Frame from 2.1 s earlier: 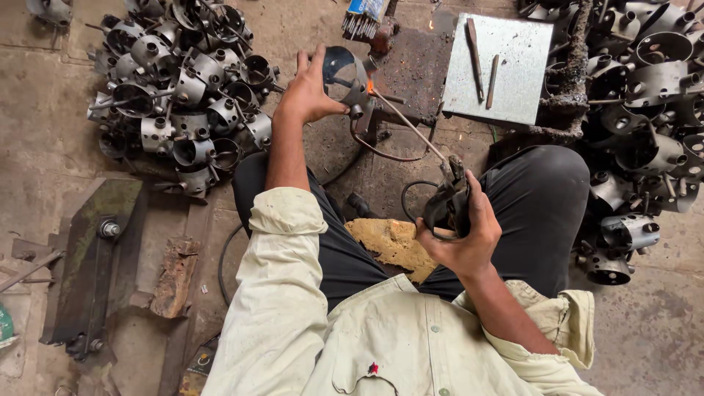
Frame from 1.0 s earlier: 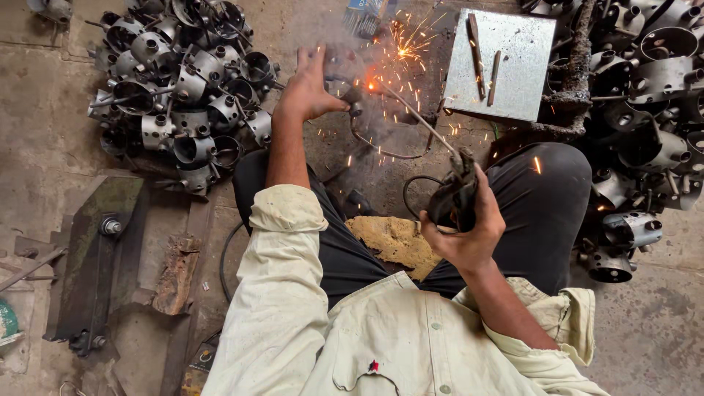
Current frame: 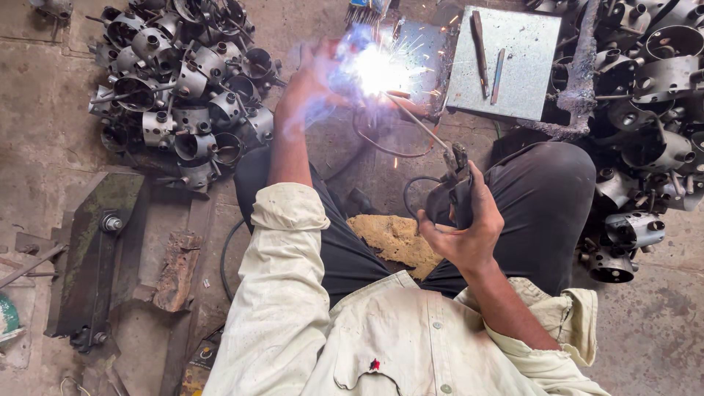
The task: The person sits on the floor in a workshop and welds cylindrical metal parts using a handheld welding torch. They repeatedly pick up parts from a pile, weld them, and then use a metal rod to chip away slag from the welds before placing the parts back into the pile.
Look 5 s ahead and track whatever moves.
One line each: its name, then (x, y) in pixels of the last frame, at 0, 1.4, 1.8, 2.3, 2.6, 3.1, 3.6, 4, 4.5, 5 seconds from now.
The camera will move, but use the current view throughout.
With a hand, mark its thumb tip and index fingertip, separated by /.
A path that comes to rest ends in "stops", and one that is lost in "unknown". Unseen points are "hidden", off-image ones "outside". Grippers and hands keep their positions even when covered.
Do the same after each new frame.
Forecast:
black welding electrode holder: (458, 187) (445, 193) (442, 194) (497, 181) (525, 171) (544, 167) (547, 168) (545, 172) (462, 204) (442, 194)
perforated metal cylinder with rods: (345, 70) (347, 73) (347, 70) (347, 70) (350, 72) (361, 97) (375, 102) (345, 71) (334, 82) (334, 86)
left hand: (349, 105)/(328, 38) (339, 90)/(329, 39) (344, 101)/(326, 36) (347, 106)/(327, 39) (349, 111)/(323, 36) (339, 78)/(338, 68) (338, 115)/(347, 112) (336, 75)/(330, 72) (326, 95)/(334, 83) (334, 102)/(337, 93)
right hand: (426, 211)/(471, 162) (418, 212)/(460, 165) (416, 211)/(457, 163) (451, 196)/(516, 160) (479, 185)/(546, 156) (499, 181)/(568, 158) (501, 180)/(571, 159) (498, 186)/(567, 163) (428, 220)/(486, 195) (413, 213)/(457, 176)

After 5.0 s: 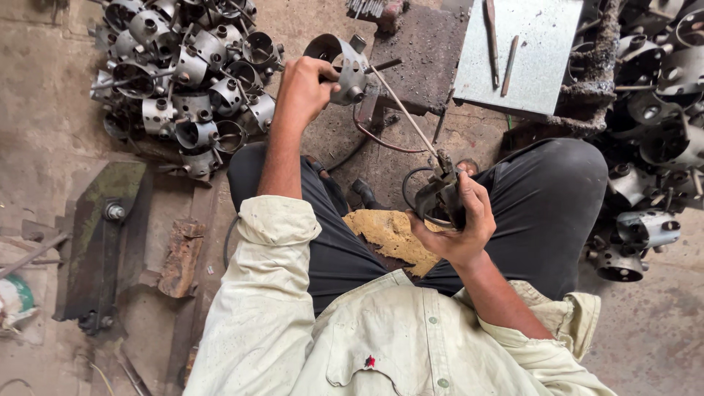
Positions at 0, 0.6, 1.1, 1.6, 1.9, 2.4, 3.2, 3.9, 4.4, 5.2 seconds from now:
black welding electrode holder: (445, 192) (447, 184) (447, 183) (444, 182) (441, 182) (439, 182) (438, 181) (460, 180) (641, 225) (564, 250)
perforated metal cylinder with rods: (337, 68) (335, 65) (339, 66) (336, 64) (335, 65) (336, 63) (335, 64) (335, 63) (295, 72) hidden
left hand: (336, 86)/(339, 76) (339, 89)/(346, 78) (338, 86)/(342, 75) (330, 83)/(340, 73) (337, 84)/(339, 77) (334, 78)/(335, 67) (339, 84)/(342, 75) (338, 85)/(336, 69) (290, 72)/(284, 61) (219, 7)/outside
right hand: (414, 210)/(463, 175) (411, 206)/(465, 172) (414, 204)/(464, 164) (411, 200)/(461, 161) (409, 202)/(460, 161) (407, 201)/(457, 161) (407, 200)/(454, 162) (424, 196)/(485, 161) (685, 230)/(662, 196) (580, 249)/(557, 257)

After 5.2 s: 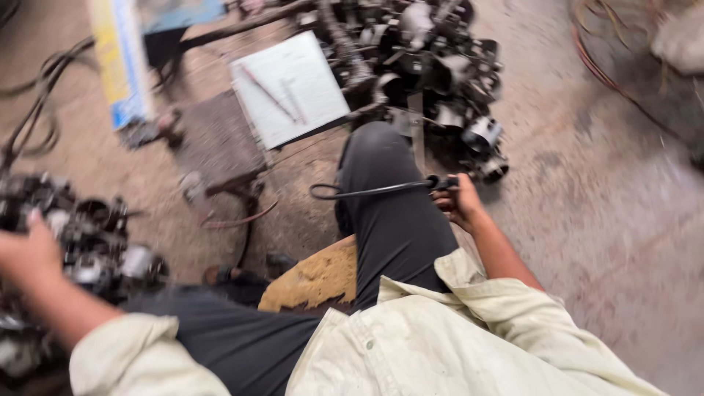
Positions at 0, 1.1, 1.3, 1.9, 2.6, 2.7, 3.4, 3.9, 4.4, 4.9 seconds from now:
black welding electrode holder: (442, 184) (455, 194) (455, 194) (455, 194) hidden hidden hidden hidden hidden hidden
perforated metal cylinder with rods: hidden (135, 212) (129, 216) (125, 197) outside stops
perforated metal cylinder with rods: hidden (441, 122) (433, 123) (454, 105) (113, 229) (149, 226) (150, 215) (153, 210) stops
flat-tipped metal chisel: (267, 93) (267, 93) (267, 93) (267, 93) (267, 93) (267, 93) (252, 113) (228, 98) (197, 193) (205, 187)
left hand: (41, 219)/(2, 222) (168, 198)/(147, 186) (170, 211)/(152, 195) (148, 189)/(125, 174) (139, 239)/(54, 226) (167, 251)/(90, 213) (171, 236)/(105, 189) (177, 236)/(119, 186) (176, 231)/(114, 183) (172, 232)/(107, 184)
right hand: (452, 174)/(443, 192) (453, 137)/(462, 117) (447, 124)/(444, 93) (445, 104)/(457, 89) (207, 213)/(200, 211) (224, 144)/(199, 132) (266, 136)/(275, 122) (225, 117)/(219, 102) (185, 196)/(186, 190) (181, 189)/(189, 187)

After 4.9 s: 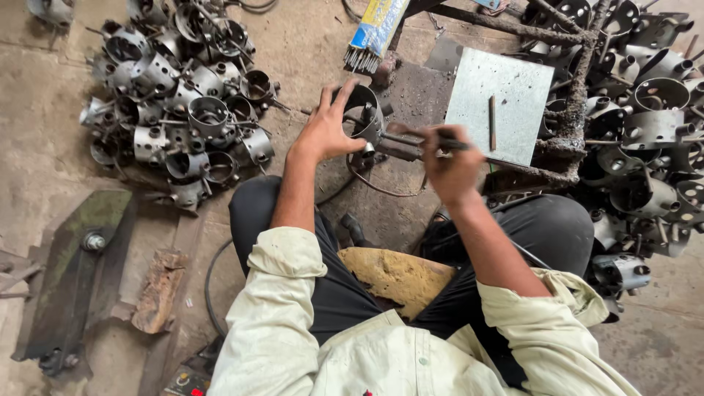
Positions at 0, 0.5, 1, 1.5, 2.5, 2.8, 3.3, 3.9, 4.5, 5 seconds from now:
perforated metal cylinder with rods: (359, 113) (355, 115) (355, 110) (354, 109) (350, 118) (342, 125) (359, 125) (354, 114) (348, 113) (344, 113)
flat-tipped metal chisel: (431, 137) (417, 134) (428, 131) (441, 120) (420, 136) (495, 98) (483, 108) (441, 133) (412, 131) (417, 120)
left hand: (359, 145)/(353, 71) (359, 145)/(351, 75) (356, 146)/(347, 77) (354, 143)/(344, 75) (357, 141)/(340, 75) (328, 115)/(301, 115) (332, 111)/(336, 97) (361, 141)/(337, 79) (351, 139)/(327, 76) (350, 137)/(323, 74)
right hand: (423, 126)/(425, 129) (420, 128)/(424, 136) (430, 122)/(416, 129) (437, 118)/(432, 121) (419, 127)/(413, 133) (496, 87)/(482, 94) (482, 97)/(471, 105) (436, 129)/(434, 129) (409, 127)/(410, 131) (410, 116)/(412, 127)

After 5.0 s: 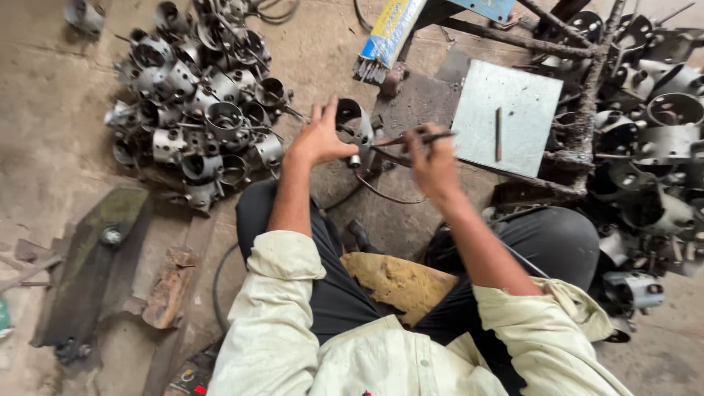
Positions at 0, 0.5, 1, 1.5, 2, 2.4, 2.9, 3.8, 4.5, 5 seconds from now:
black welding electrode holder: hidden hidden hidden hidden outside (475, 262) (438, 239) (438, 238) (443, 232) (450, 235)
flat-tipped metal chisel: (416, 139) (466, 131) (471, 128) stops
left hand: (354, 152)/(331, 91) (339, 161)/(329, 97) (340, 154)/(325, 93) (333, 163)/(329, 98) (341, 155)/(329, 83) (342, 156)/(331, 82) (347, 158)/(331, 84) stops
right hand: (411, 134)/(414, 144) (461, 155)/(457, 137) (620, 251)/(625, 286) (563, 312)/(537, 318) outside (437, 275)/(499, 243) (415, 258)/(457, 216) (413, 258)/(455, 214) (411, 256)/(458, 211) (415, 253)/(464, 212)

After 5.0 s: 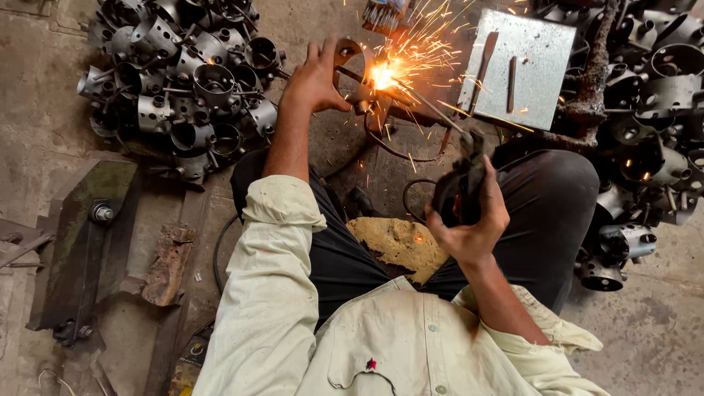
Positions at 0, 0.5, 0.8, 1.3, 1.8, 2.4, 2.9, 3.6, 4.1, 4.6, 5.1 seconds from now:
black welding electrode holder: (468, 181) (456, 184) (453, 184) (445, 187) (442, 185) (550, 172) (642, 206) (642, 202) (638, 196) (477, 199) (466, 194)
perforated metal cylinder with rods: (351, 72) (356, 71) (354, 70) (353, 70) (352, 69) (355, 71) (343, 75) (380, 99) (358, 72) (359, 78) (355, 78)
left hand: (349, 112)/(330, 32) (347, 113)/(329, 30) (346, 113)/(332, 30) (347, 111)/(332, 31) (345, 108)/(333, 33) (346, 112)/(330, 34) (356, 96)/(310, 32) (333, 98)/(361, 93) (354, 99)/(350, 88) (345, 97)/(351, 80) (334, 105)/(353, 98)
right hand: (430, 204)/(483, 156) (428, 208)/(473, 157) (426, 208)/(470, 157) (422, 209)/(462, 161) (417, 209)/(460, 160) (507, 191)/(573, 161) (645, 209)/(651, 194) (639, 210)/(663, 187) (624, 206)/(661, 182) (439, 221)/(494, 191) (434, 216)/(484, 184)

